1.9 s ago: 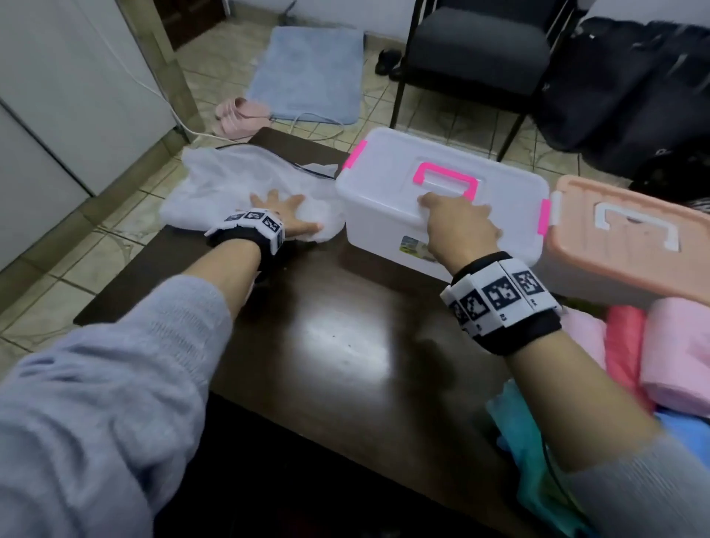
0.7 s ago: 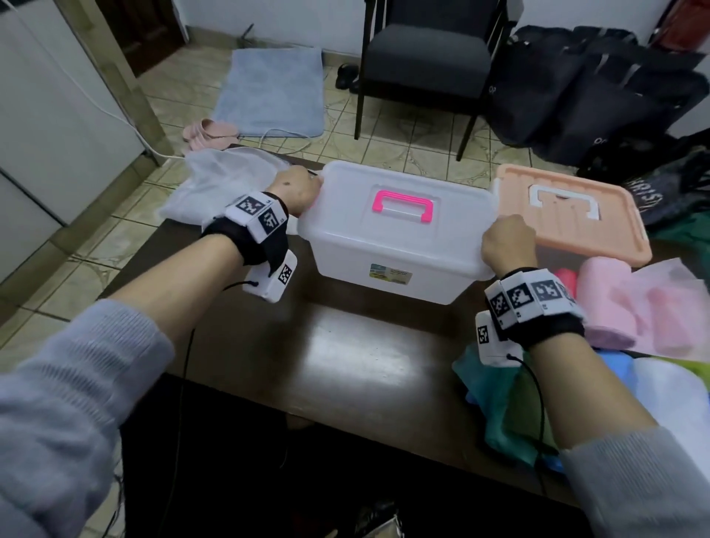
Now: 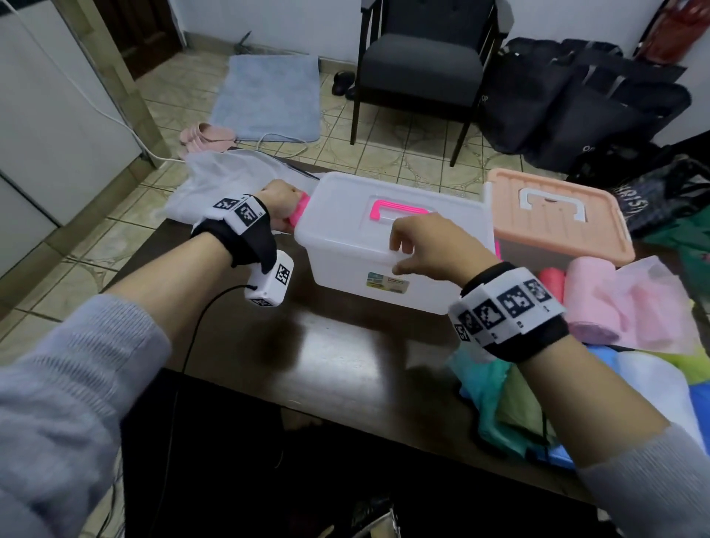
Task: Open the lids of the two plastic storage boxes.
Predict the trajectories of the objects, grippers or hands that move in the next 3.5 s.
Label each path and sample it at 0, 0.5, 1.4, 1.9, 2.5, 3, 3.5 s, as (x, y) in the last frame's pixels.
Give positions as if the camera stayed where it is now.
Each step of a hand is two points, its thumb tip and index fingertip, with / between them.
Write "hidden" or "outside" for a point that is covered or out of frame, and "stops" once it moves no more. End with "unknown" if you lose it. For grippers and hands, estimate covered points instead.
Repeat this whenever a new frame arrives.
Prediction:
large clear storage box with pink latches: (383, 266) (387, 247) stops
clear lid with pink handle: (394, 220) (406, 150) (360, 175) (361, 189) stops
peach lid with white handle: (557, 215) (557, 215) (557, 215) (557, 215) (557, 215) (548, 215) (538, 214)
left hand: (299, 205)/(311, 206) (289, 186)/(292, 193) (276, 188)/(284, 186) (275, 178)/(284, 174) (516, 155)/(488, 155) (494, 193)/(475, 200) (485, 192)/(470, 197)
right hand: (391, 264)/(391, 245) (435, 97)/(430, 106) (371, 144)/(372, 147) (403, 146)/(400, 137) (635, 193)/(633, 204) (617, 224)/(622, 248) (614, 225)/(612, 237)

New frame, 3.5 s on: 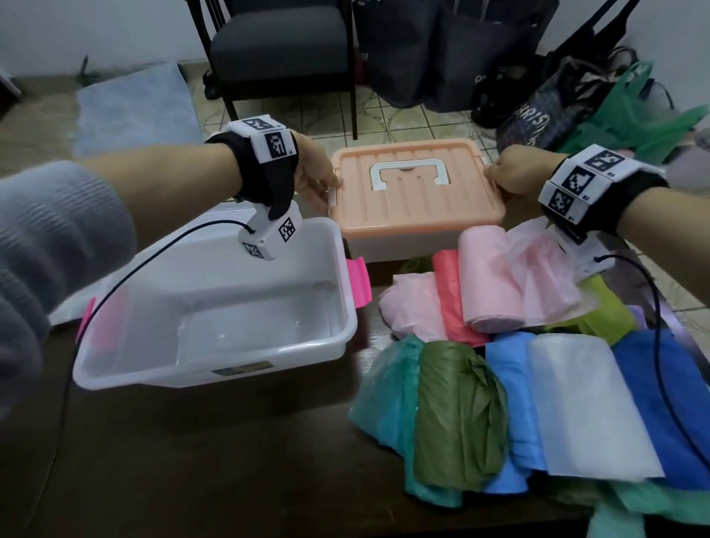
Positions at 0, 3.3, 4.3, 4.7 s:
peach lid with white handle: (414, 186) (520, 196) (497, 241) (497, 241)
left hand: (340, 185)/(331, 194) (317, 193)/(325, 184) (143, 282)/(145, 256) (237, 374)/(242, 374)
right hand: (493, 176)/(498, 188) (520, 225)/(537, 237) (227, 513)/(259, 439) (281, 458)/(297, 403)

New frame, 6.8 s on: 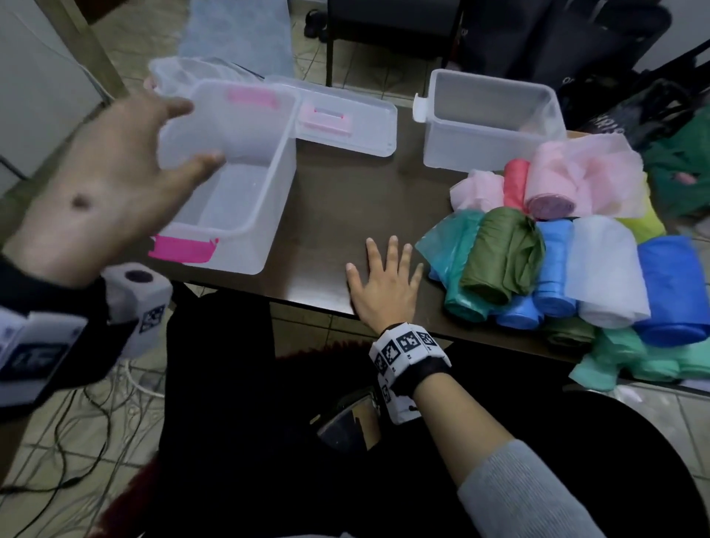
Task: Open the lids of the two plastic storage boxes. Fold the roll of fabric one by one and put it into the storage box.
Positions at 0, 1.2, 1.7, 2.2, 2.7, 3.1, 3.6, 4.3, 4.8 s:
olive green fabric roll: (503, 254) (400, 176) (379, 243) (370, 247) (380, 214) (377, 238) (372, 238) (372, 244) (370, 245)
left hand: (218, 148)/(181, 104) (372, 261)/(353, 227) (310, 216)/(304, 206) (386, 223)/(365, 234) (377, 161)/(375, 154) (380, 232)/(386, 210) (375, 244)/(372, 215) (385, 236)/(394, 216) (377, 221)/(390, 199)
right hand: (350, 265)/(371, 236) (394, 210)/(404, 156) (382, 199)/(382, 182) (366, 287)/(371, 236) (367, 294)/(356, 251) (366, 298)/(364, 255) (381, 292)/(364, 249) (359, 301)/(364, 272) (351, 305)/(366, 265)

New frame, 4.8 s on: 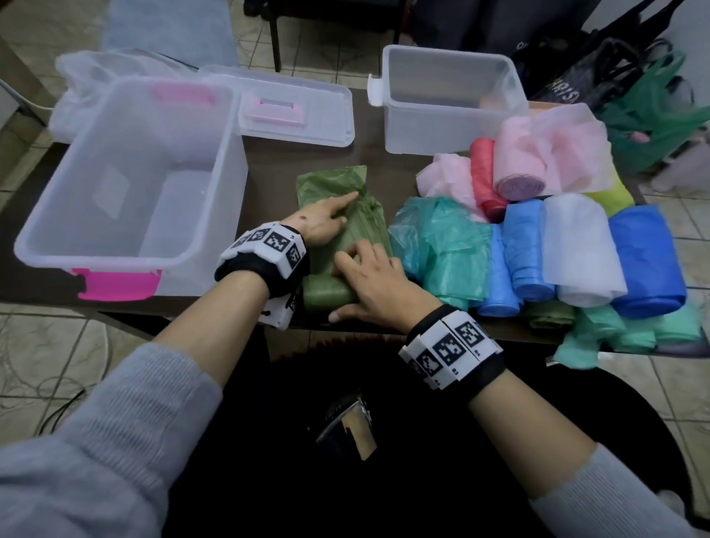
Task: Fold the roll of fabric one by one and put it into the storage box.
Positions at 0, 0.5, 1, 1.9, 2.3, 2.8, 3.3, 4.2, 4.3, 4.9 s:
large clear storage box with pink latches: (142, 186) (142, 186) (142, 186) (142, 186) (142, 186) (142, 186) (142, 186) (142, 186) (142, 186) (176, 166)
olive green fabric roll: (338, 250) (336, 238) (338, 244) (332, 254) (329, 247) (326, 249) (330, 266) (319, 264) (316, 258) (122, 144)
left hand: (343, 220)/(355, 193) (325, 245)/(332, 238) (333, 286)/(329, 244) (313, 286)/(322, 245) (322, 269)/(324, 237) (319, 275)/(318, 232) (316, 276)/(315, 243) (152, 130)/(136, 84) (25, 147)/outside (49, 254)/(82, 249)
right hand: (325, 317)/(337, 270) (325, 273)/(343, 257) (326, 244)/(343, 261) (333, 274)/(333, 249) (343, 253)/(337, 242) (333, 264)/(335, 231) (334, 261)/(340, 251) (319, 280)/(337, 248) (312, 274)/(333, 247) (127, 178)/(164, 132)

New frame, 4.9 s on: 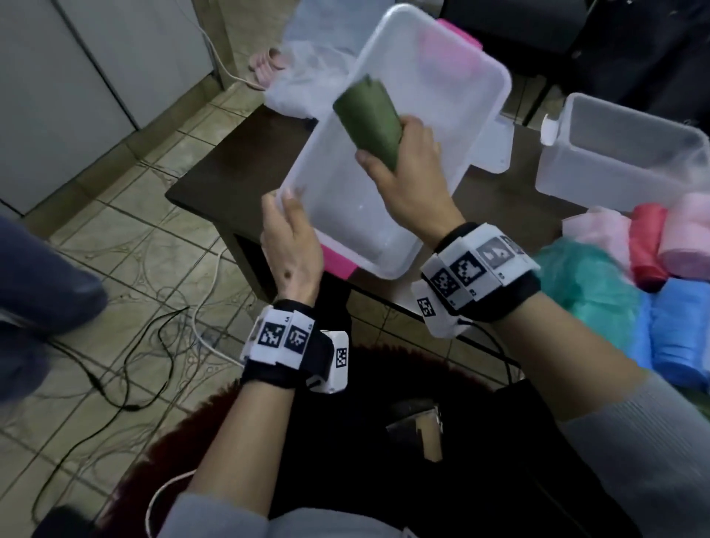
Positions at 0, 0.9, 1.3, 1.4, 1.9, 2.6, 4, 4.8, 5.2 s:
large clear storage box with pink latches: (394, 150) (408, 150) (385, 145) (384, 149) (367, 169) stops
olive green fabric roll: (373, 122) (347, 227) (357, 218) stops
teal fabric roll: (588, 288) (588, 288) (588, 288) (588, 288) (588, 288) (566, 293) (501, 254) (473, 245) (485, 247)
light blue fabric roll: (641, 333) (641, 333) (641, 333) (641, 333) (641, 333) hidden (622, 298) (664, 296) (664, 296)
left hand: (286, 189)/(298, 192) (285, 219)/(296, 216) (283, 201)/(295, 204) (284, 186)/(295, 189) (287, 165)/(285, 172) (492, 282)/(481, 252) (463, 279)/(466, 258) (458, 287)/(460, 269) (457, 287)/(462, 263)
right hand: (360, 148)/(393, 121) (341, 225)/(350, 215) (366, 155)/(364, 129) (410, 149)/(419, 106) (418, 173)/(426, 169) (588, 273)/(648, 274) (532, 250)/(529, 255) (487, 228)/(497, 243) (492, 210)/(492, 231)

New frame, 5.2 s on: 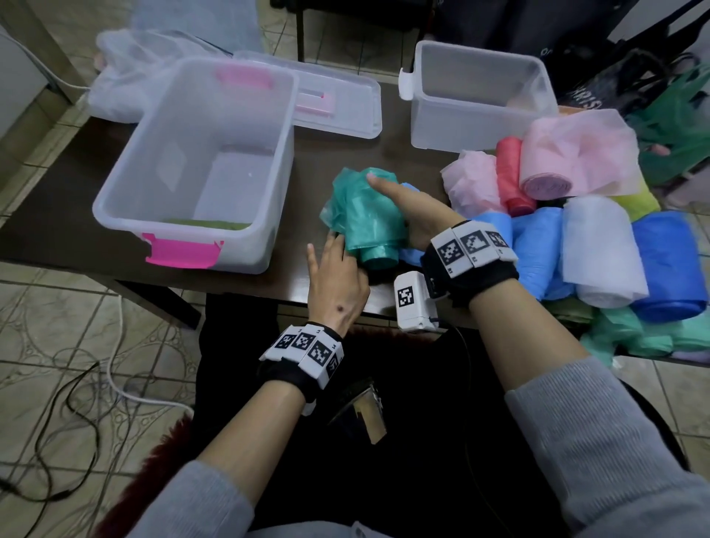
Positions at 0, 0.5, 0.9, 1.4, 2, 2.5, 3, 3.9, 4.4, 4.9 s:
teal fabric roll: (367, 219) (389, 192) (382, 198) (382, 205) (384, 188) (375, 225) (372, 226) (378, 225) (376, 225) (376, 218)
left hand: (353, 265)/(354, 239) (360, 186)/(380, 212) (384, 214)/(369, 209) (363, 172)/(361, 191) (358, 126)/(368, 126) (401, 233)/(399, 202) (387, 236)/(394, 208) (372, 287)/(372, 258) (368, 281)/(365, 263) (373, 274)/(373, 240)
right hand: (357, 181)/(370, 200) (399, 186)/(387, 180) (419, 221)/(443, 196) (382, 275)/(377, 235) (383, 305)/(369, 268) (381, 310)/(373, 273) (370, 314)/(365, 272) (365, 298)/(374, 265) (395, 293)/(391, 284) (387, 260)/(377, 236)

